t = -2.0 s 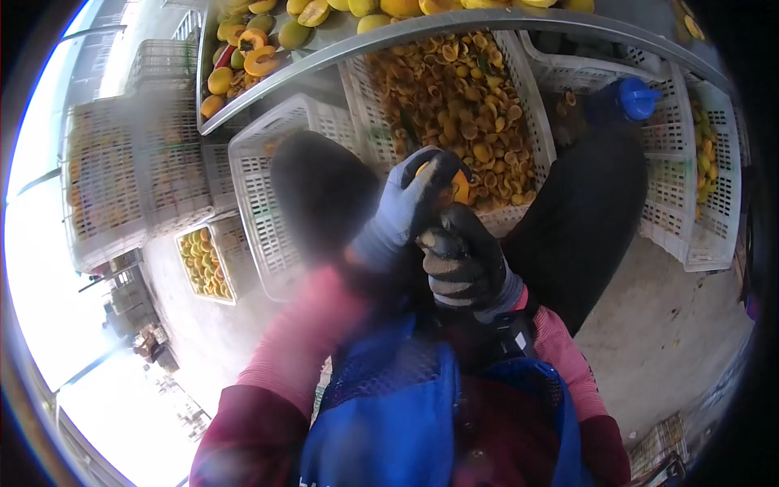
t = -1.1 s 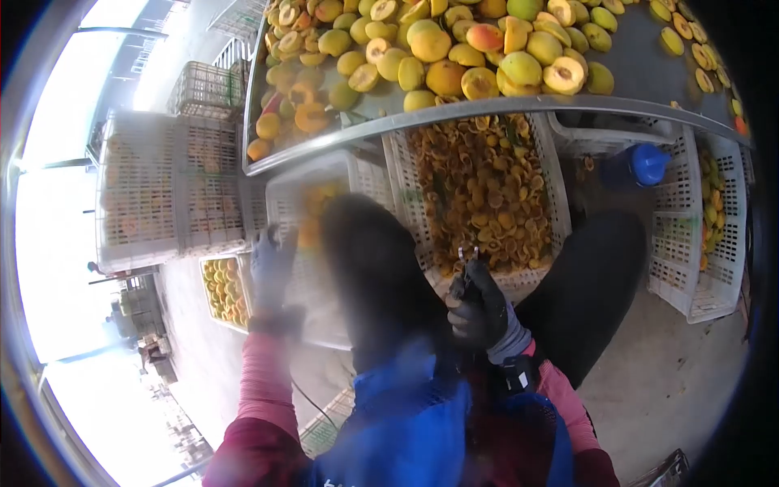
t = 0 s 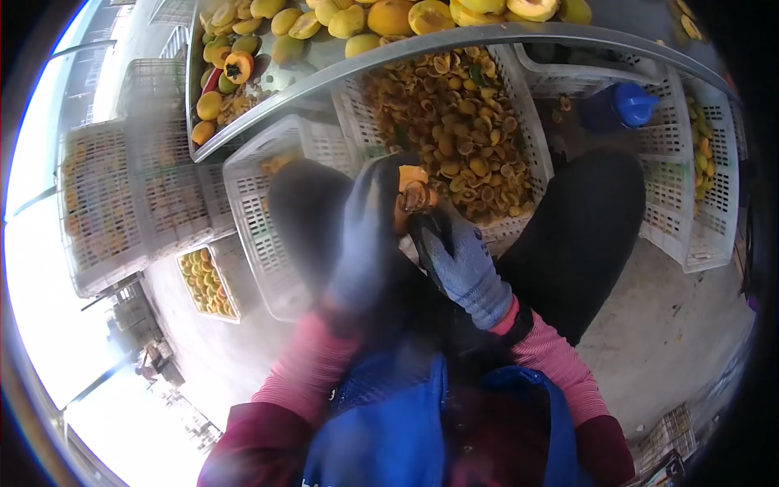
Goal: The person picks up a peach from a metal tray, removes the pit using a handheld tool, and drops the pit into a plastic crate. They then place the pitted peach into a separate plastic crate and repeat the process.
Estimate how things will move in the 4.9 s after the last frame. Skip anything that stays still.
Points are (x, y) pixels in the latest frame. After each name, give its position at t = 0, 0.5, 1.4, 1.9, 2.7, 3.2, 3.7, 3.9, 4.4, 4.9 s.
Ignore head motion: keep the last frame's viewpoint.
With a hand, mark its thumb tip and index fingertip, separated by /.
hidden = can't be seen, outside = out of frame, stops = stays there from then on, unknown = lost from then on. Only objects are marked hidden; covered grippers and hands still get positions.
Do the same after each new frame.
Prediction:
metal pitting tool with black handle: (419, 217) (420, 243) (426, 256) (432, 215) (419, 181) (423, 223) (426, 242) (425, 238) (434, 223) (428, 187)
orange peach half: (411, 189) (414, 213) (418, 211) (252, 201) hidden hidden hidden hidden hidden hidden
orange peach half: (239, 67) (239, 67) (239, 67) (239, 67) (364, 147) (422, 192) (438, 207) (435, 203) (247, 198) hidden
yellow peach half: hidden hidden hidden hidden (234, 71) (234, 71) (234, 71) (234, 71) (234, 71) (289, 98)
left hand: (402, 188)/(400, 160) (418, 203)/(421, 194) (417, 196)/(433, 186) (231, 196)/(216, 202) (350, 111)/(366, 111) (408, 164)/(419, 155) (429, 192)/(436, 174) (427, 190)/(438, 174) (225, 179)/(229, 166) (250, 62)/(240, 50)
right hand: (420, 232)/(421, 204) (420, 260)/(420, 243) (437, 242)/(433, 278) (443, 220)/(423, 256) (424, 212)/(413, 195) (418, 242)/(427, 209) (436, 237)/(426, 275) (436, 227)/(432, 264) (446, 220)/(436, 257) (427, 201)/(421, 224)

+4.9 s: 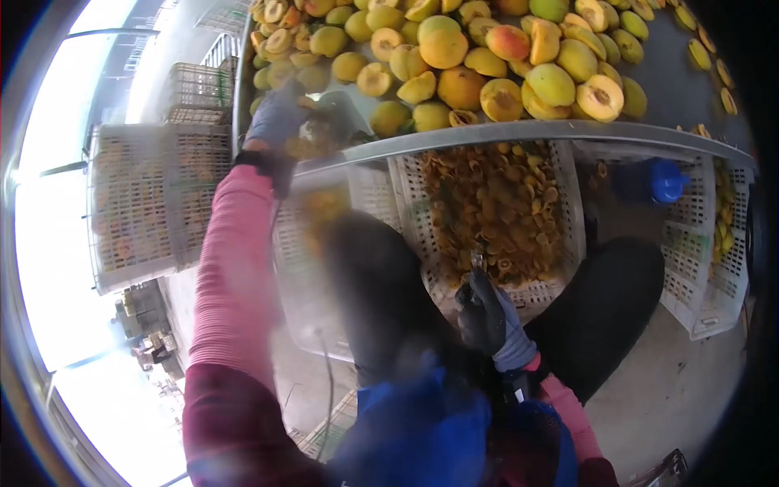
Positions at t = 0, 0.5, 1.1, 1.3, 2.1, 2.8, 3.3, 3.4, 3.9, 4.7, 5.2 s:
metal pitting tool with black handle: (477, 268) (462, 295) (476, 320) (478, 333) (491, 300) (500, 276) (555, 261) (544, 281) (557, 239) (512, 227) (461, 313)
yellow peach half: (357, 167) (471, 271) (487, 301) (490, 309) hidden hidden hidden hidden hidden hidden hidden
yellow peach half: hidden hidden hidden hidden hidden hidden (500, 269) (492, 281) (473, 285) hidden hidden
yellow peach half: hidden hidden hidden hidden hidden hidden (511, 257) (502, 271) (506, 256) (476, 248) (448, 301)
left hand: (308, 104)/(298, 89) (464, 253)/(478, 246) (488, 294)/(494, 279) (484, 297)/(499, 285) (477, 132)/(470, 105) (495, 95)/(492, 50) (501, 283)/(494, 247) (474, 278)/(469, 248) (463, 267)/(469, 248) (301, 251)/(285, 225) (441, 320)/(455, 251)
right hand: (475, 282)/(465, 300) (462, 316)/(465, 290) (467, 339)/(468, 319) (487, 332)/(463, 349) (493, 284)/(467, 304) (509, 282)/(488, 291) (515, 310)/(527, 276) (508, 322)/(527, 277) (535, 260)/(514, 265) (518, 234)/(476, 257) (467, 332)/(473, 305)

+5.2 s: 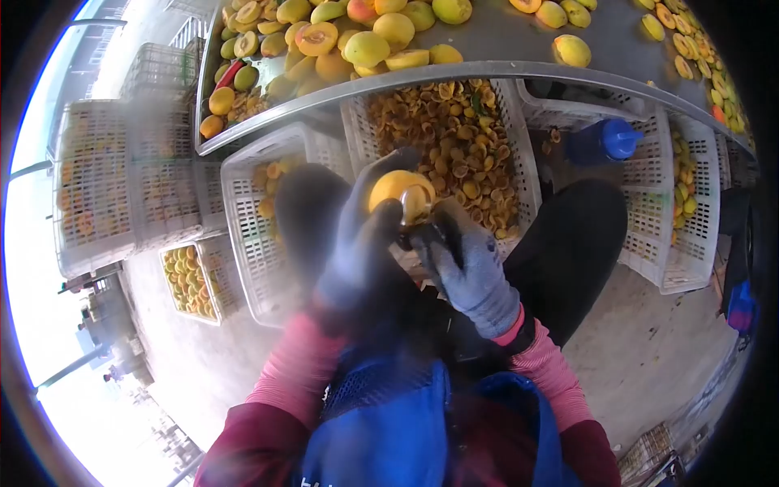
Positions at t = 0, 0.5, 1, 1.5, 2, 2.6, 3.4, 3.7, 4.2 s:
metal pitting tool with black handle: (416, 222) (425, 241) (457, 207) (446, 200) (455, 182) (438, 223) (441, 237) (428, 243) (456, 240)
yellow peach half: (400, 196) (420, 220) hidden hidden hidden hidden hidden hidden hidden
yellow peach half: hidden hidden hidden hidden (294, 72) (440, 186) (448, 211) (439, 215) (423, 213)
peach pit: hidden hidden hidden hidden hidden (442, 197) (447, 218) (439, 199) (425, 167)
left hand: (393, 202)/(404, 157) (388, 204)/(424, 191) (226, 101)/(217, 94) (255, 70)/(241, 69) (282, 81)/(291, 61) (426, 171)/(433, 154) (441, 203)/(445, 184) (438, 213)/(443, 191) (427, 210)/(420, 188)
right hand: (424, 240)/(428, 213) (418, 268)/(425, 243) (457, 227)/(452, 221) (446, 217)/(440, 221) (458, 204)/(443, 201) (441, 240)/(441, 215) (440, 263)/(443, 233) (423, 272)/(418, 264) (472, 228)/(466, 265)

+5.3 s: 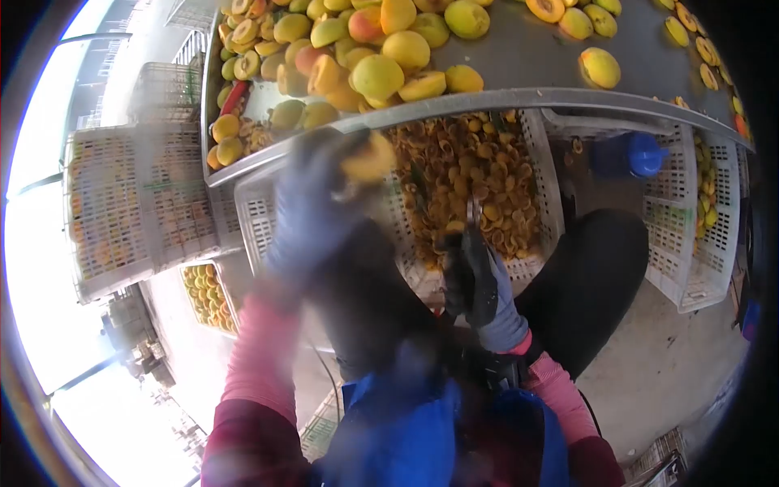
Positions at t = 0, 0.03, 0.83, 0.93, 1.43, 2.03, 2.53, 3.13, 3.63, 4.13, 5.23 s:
metal pitting tool with black handle: (472, 222) (475, 218) (443, 290) (448, 294) (449, 294) (444, 311) (464, 278) (469, 237) (442, 268) (450, 306) (466, 229)
yellow peach half: (368, 159) (390, 184) (445, 270) (449, 273) (458, 268) (443, 272) (251, 249) hidden hidden hidden hidden
orange peach half: hidden hidden (300, 90) (300, 90) (300, 90) (300, 90) (300, 90) (289, 87) (438, 239) (459, 274) hidden
left hand: (367, 186)/(361, 136) (384, 214)/(384, 160) (424, 260)/(442, 245) (433, 266)/(447, 246) (446, 257)/(447, 241) (448, 279)/(445, 257) (259, 241)/(248, 229) (302, 94)/(285, 78) (422, 232)/(433, 213) (457, 274)/(458, 250) (289, 115)/(272, 89)
right hand: (465, 250)/(449, 258) (465, 249)/(448, 254) (442, 310)/(450, 281) (446, 313)/(456, 282) (448, 320)/(446, 304) (457, 297)/(445, 337) (473, 275)/(456, 312) (467, 256)/(455, 271) (443, 288)/(445, 266) (463, 309)/(442, 331) (464, 243)/(452, 263)

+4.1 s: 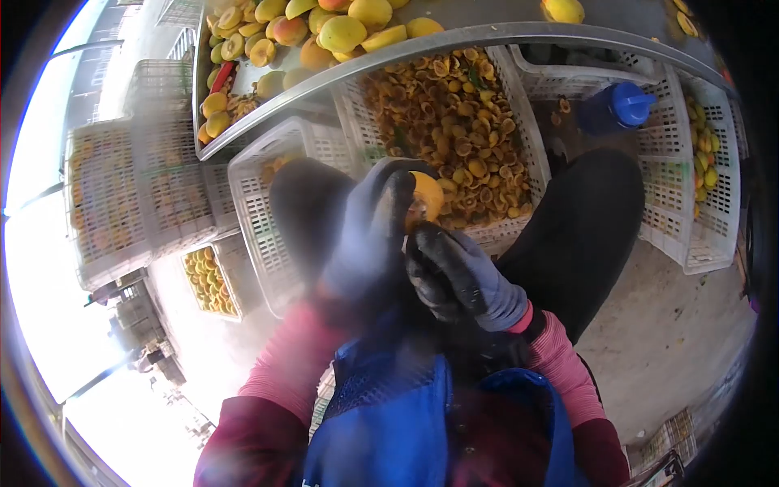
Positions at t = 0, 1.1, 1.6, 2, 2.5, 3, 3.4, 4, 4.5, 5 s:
metal pitting tool with black handle: (413, 229) (440, 170) (408, 194) (421, 221) (421, 229) (417, 246) (428, 240) (431, 190) (432, 167) (412, 204)
yellow-green peach half: (271, 84) (256, 73) (400, 160) (416, 186) (418, 198) (419, 212) (390, 206) hidden hidden hidden
yellow-green peach half: (299, 79) (299, 79) (299, 79) (299, 79) (299, 79) (299, 79) (299, 79) (292, 75) (309, 93) (409, 170)
peach pit: hidden hidden (407, 171) (419, 197) (419, 211) (418, 225) (429, 230) hidden hidden hidden
left hand: (416, 192)/(417, 170) (268, 81)/(252, 61) (417, 179)/(398, 140) (412, 190)/(406, 160) (411, 179)/(417, 169) (415, 201)/(425, 191) (375, 198)/(382, 183) (300, 76)/(280, 67) (310, 109)/(300, 85) (396, 162)/(391, 135)
right hand: (427, 230)/(408, 258) (438, 183)/(429, 207) (406, 223)/(406, 200) (420, 238)/(418, 217) (428, 244)/(414, 231) (430, 246)/(427, 270) (442, 230)/(441, 278) (430, 202)/(415, 223) (434, 189)/(420, 186) (417, 230)/(417, 199)

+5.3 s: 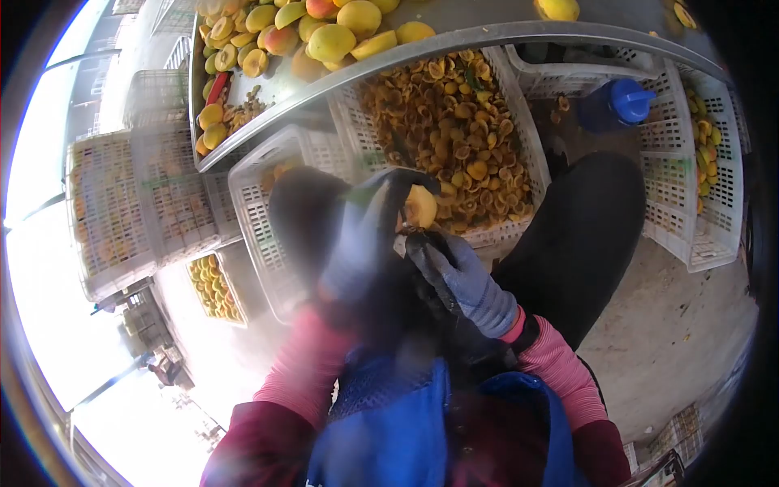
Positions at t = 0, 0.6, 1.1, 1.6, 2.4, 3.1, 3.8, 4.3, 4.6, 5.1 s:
metal pitting tool with black handle: (410, 236) (409, 250) (438, 233) (417, 204) (476, 166) (427, 264) (419, 270) (425, 273) (432, 284) (417, 234)
yellow-green peach half: (417, 207) (420, 219) (365, 215) hidden hidden hidden hidden hidden hidden hidden
yellow peach half: hidden hidden hidden hidden (421, 194) (420, 227) (415, 236) (428, 240) (417, 241) hidden
peach pit: hidden hidden hidden hidden hidden hidden (415, 245) (429, 249) (428, 254) (409, 212)
left hand: (418, 196)/(424, 179) (408, 210)/(410, 184) (368, 233)/(327, 187) (295, 72)/(274, 64) (407, 176)/(427, 169) (390, 221)/(409, 209) (411, 235)/(392, 201) (420, 224)/(434, 213) (394, 210)/(439, 225) (249, 151)/(221, 144)
right hand: (418, 253)/(409, 237) (422, 240)/(406, 285) (456, 215)/(448, 255) (436, 201)/(414, 225) (444, 205)/(441, 186) (420, 281)/(430, 261) (417, 285)/(425, 253) (438, 268)/(412, 307) (448, 261)/(424, 314) (431, 228)/(414, 263)

